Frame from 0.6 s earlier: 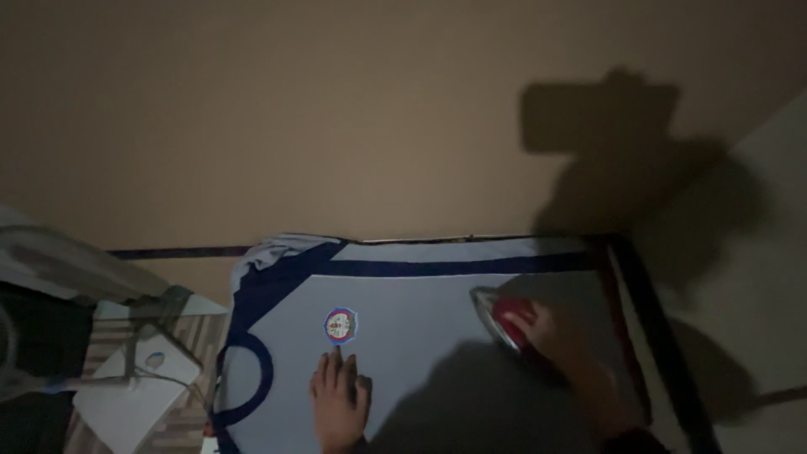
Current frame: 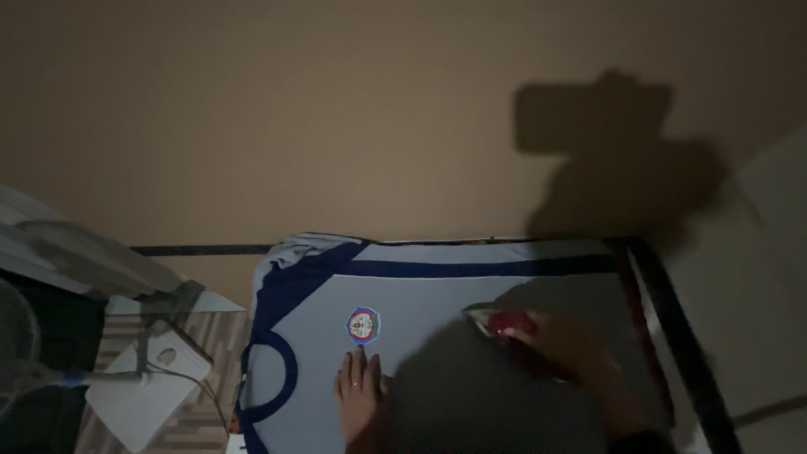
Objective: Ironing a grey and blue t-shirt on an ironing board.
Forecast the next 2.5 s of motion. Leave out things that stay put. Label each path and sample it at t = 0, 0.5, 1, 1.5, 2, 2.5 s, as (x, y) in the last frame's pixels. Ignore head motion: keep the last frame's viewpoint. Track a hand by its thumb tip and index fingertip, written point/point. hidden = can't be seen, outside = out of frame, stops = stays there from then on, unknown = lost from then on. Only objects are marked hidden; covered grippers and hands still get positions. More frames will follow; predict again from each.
red clothes iron: (520, 335) (452, 376) (433, 313) (395, 349) (373, 325) (374, 325)
left hand: (385, 381)/(375, 354) (383, 373)/(370, 345) (360, 398)/(358, 371) (350, 394)/(348, 365) (352, 393)/(352, 373) (343, 384)/(337, 360)
right hand: (507, 330)/(527, 320) (450, 372)/(459, 363) (423, 299)/(445, 310) (384, 352)/(408, 353) (364, 317)/(388, 318) (362, 319)/(383, 316)

